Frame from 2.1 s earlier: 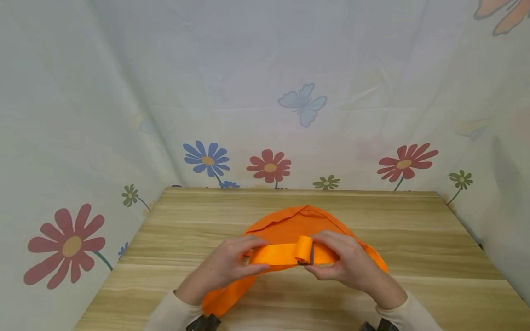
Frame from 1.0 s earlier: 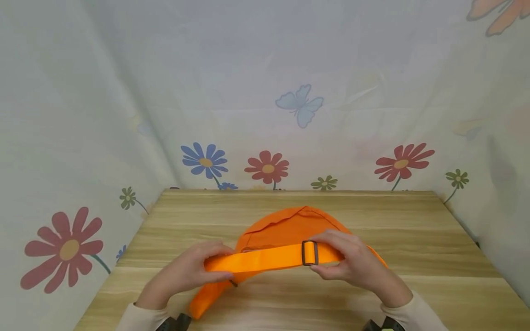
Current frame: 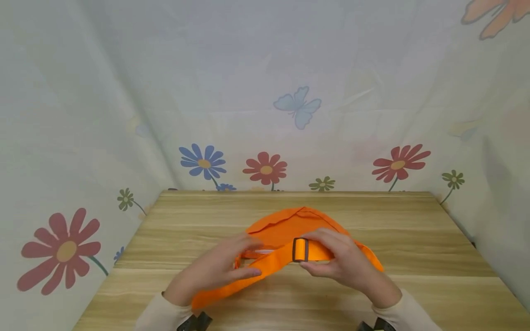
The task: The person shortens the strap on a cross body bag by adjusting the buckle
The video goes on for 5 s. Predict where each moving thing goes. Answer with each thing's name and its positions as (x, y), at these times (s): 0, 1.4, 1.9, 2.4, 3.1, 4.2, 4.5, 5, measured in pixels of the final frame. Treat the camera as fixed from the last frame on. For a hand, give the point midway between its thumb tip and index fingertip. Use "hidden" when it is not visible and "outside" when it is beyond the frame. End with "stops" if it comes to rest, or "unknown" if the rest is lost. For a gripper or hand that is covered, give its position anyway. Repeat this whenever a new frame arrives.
left hand: (259, 257) (283, 251) (286, 250) (286, 248) (288, 250) (284, 249) (289, 252) (284, 251)
right hand: (293, 249) (302, 255) (302, 254) (300, 254) (295, 256) (300, 256) (297, 258) (303, 255)

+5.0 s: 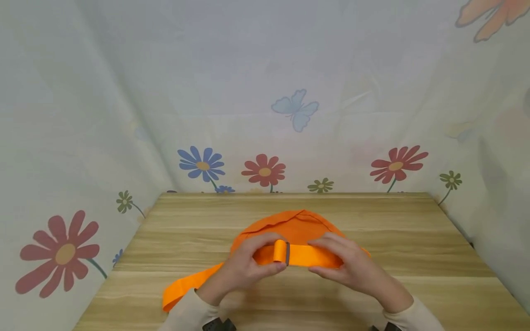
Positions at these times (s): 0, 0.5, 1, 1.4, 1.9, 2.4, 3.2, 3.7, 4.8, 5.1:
left hand: (282, 252) (279, 247) (278, 251) (280, 252) (284, 251) (279, 248) (285, 259) (283, 261) (276, 259) (270, 259)

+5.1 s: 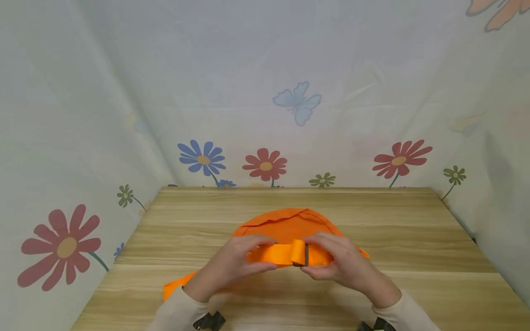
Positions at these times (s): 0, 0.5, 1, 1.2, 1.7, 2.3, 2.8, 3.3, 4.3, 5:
left hand: (271, 254) (262, 254) (248, 256) (244, 256) (272, 257) (292, 252) (284, 253) (283, 252) (286, 251) (289, 252)
right hand: (294, 254) (298, 253) (298, 253) (299, 254) (294, 254) (296, 253) (306, 253) (304, 256) (302, 254) (295, 256)

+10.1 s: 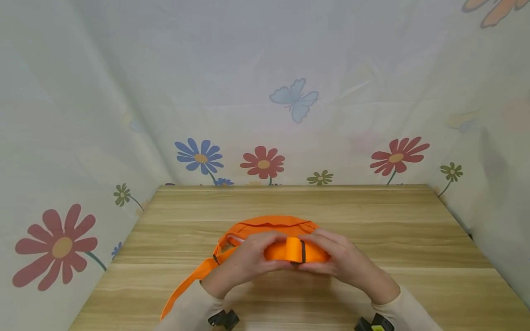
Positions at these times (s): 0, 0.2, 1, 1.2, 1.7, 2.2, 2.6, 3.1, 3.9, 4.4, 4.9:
left hand: (286, 251) (285, 252) (272, 248) (268, 249) (258, 250) (249, 250) (262, 252) (298, 250) (286, 246) stops
right hand: (292, 252) (293, 254) (297, 250) (298, 250) (299, 249) (301, 250) (299, 251) (297, 250) (306, 247) stops

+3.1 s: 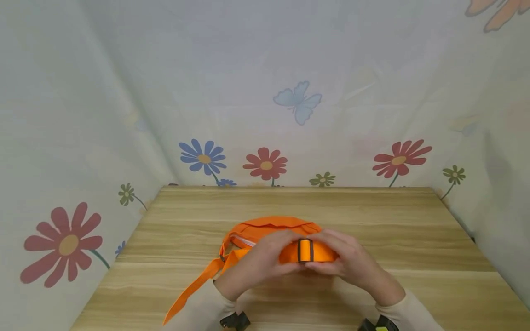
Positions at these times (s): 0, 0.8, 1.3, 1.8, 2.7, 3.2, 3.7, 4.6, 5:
left hand: (300, 251) (288, 247) (286, 246) (287, 245) (292, 247) (287, 246) (289, 248) (292, 250) (287, 249)

